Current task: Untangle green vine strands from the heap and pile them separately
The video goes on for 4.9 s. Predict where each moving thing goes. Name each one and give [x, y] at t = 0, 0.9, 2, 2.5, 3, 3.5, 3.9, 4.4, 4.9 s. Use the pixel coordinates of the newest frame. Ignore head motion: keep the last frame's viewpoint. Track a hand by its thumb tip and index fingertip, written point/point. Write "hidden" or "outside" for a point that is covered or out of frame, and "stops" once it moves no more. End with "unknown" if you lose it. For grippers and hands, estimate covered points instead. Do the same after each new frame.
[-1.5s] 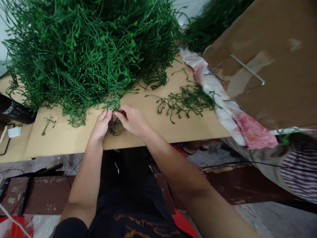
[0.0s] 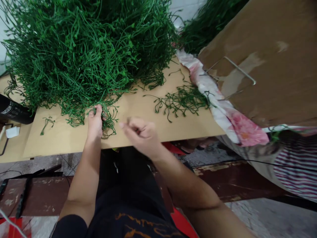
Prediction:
tangled green vine clump: [107, 120] [106, 122] [110, 133] [92, 136] [113, 135] [121, 140] [121, 137] [126, 127] [111, 128]
single green vine strand: hidden hidden [114, 109] [140, 93] [218, 97] hidden hidden hidden hidden
left hand: [102, 102]/[99, 110] [100, 106]/[97, 110] [107, 113]/[103, 121] [86, 119]/[88, 125] [109, 119]/[107, 120] [124, 126]/[119, 129] [119, 124]/[120, 125] [109, 132]/[111, 128] [114, 128]/[110, 129]
right hand: [123, 123]/[141, 135] [177, 110]/[177, 104] [115, 102]/[124, 113] [152, 85]/[150, 96] [213, 91]/[213, 89] [139, 121]/[138, 131] [121, 132]/[124, 132] [131, 112]/[136, 118] [107, 133]/[111, 131]

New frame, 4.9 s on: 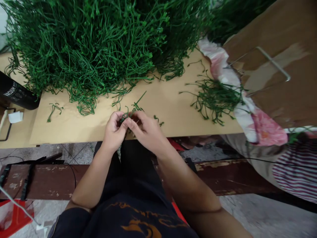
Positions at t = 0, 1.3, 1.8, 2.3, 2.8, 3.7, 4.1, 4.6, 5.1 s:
tangled green vine clump: [129, 118] [132, 113] [135, 115] [133, 119] [132, 119] [131, 120] [138, 120] [138, 114] [147, 113]
left hand: [133, 118]/[127, 118] [127, 120]/[129, 126] [130, 123]/[133, 128] [130, 117]/[130, 114] [131, 111]/[127, 115] [129, 110]/[127, 116] [140, 108]/[136, 112] [141, 102]/[135, 102] [152, 105]/[144, 105]
right hand: [126, 122]/[128, 121] [145, 90]/[145, 94] [138, 110]/[137, 116] [136, 114]/[136, 120] [128, 126]/[135, 121] [135, 123]/[135, 132] [141, 120]/[135, 126] [139, 117]/[143, 113] [153, 112]/[149, 114]

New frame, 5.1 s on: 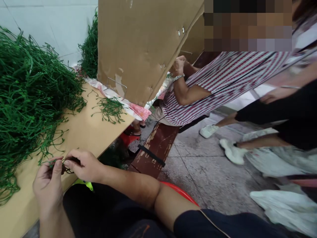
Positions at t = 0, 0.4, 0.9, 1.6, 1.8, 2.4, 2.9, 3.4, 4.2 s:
tangled green vine clump: [62, 166] [62, 167] [62, 167] [73, 177] [74, 175] [74, 166] [74, 156] [67, 165] [68, 162]
single green vine strand: hidden hidden hidden hidden hidden [90, 172] [91, 153] hidden hidden
left hand: [61, 159]/[60, 159] [60, 160]/[60, 162] [61, 157]/[59, 158] [72, 174]/[71, 176] [71, 173]/[71, 182] [66, 168]/[73, 173] [67, 159]/[75, 170] [63, 163]/[70, 174] [72, 162]/[78, 166]
right hand: [64, 164]/[65, 165] [60, 167]/[69, 173] [64, 163]/[72, 168] [73, 159]/[77, 167] [75, 160]/[78, 168] [70, 144]/[81, 150] [73, 131]/[85, 137] unknown

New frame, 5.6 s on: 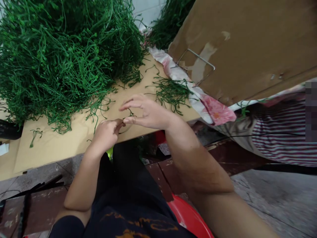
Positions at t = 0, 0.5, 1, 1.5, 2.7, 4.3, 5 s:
tangled green vine clump: [122, 124] [124, 118] [123, 115] [128, 112] [150, 103] hidden [132, 110]
left hand: [121, 125]/[125, 127] [120, 122]/[123, 126] [110, 108]/[114, 113] [119, 105]/[123, 109] [143, 91]/[146, 95] unknown
right hand: [122, 121]/[120, 110] [124, 116]/[127, 119] [127, 119]/[127, 125] [125, 117]/[128, 119] [153, 108]/[149, 114] unknown

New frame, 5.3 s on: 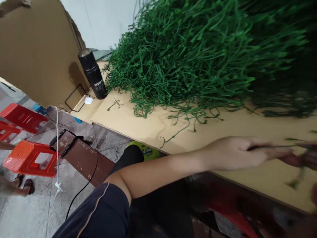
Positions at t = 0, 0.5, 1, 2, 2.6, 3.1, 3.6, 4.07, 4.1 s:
tangled green vine clump: [295, 155] [276, 152] [316, 193] outside hidden hidden hidden hidden hidden
loose green vine tangle: [189, 118] [189, 118] [189, 118] [189, 118] [189, 118] [200, 109] [213, 126] [206, 133] [205, 134]
left hand: [308, 166]/outside [310, 148]/[272, 159] outside/[291, 193] outside [184, 130]/[180, 121] [195, 142]/[198, 142] [210, 130]/[202, 112] [210, 129]/[202, 127] [211, 132]/[204, 130]

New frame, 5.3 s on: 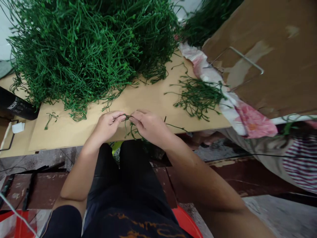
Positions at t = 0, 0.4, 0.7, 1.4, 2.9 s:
loose green vine tangle: [133, 126] [135, 129] [139, 127] [168, 116] [174, 115]
left hand: [125, 116]/[127, 118] [128, 119]/[131, 123] [134, 112]/[133, 120] [149, 146]/[140, 156] [166, 114]/[158, 115]
right hand: [131, 118]/[130, 123] [135, 119]/[136, 127] [140, 118]/[139, 125] [168, 106]/[166, 114] [181, 105]/[171, 115]

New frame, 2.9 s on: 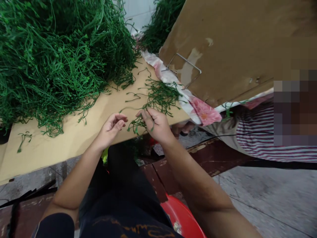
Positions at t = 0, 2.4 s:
loose green vine tangle: [138, 121] [106, 151]
left hand: [127, 123]/[125, 122] [107, 147]/[109, 149]
right hand: [140, 112]/[136, 121] [129, 151]/[129, 138]

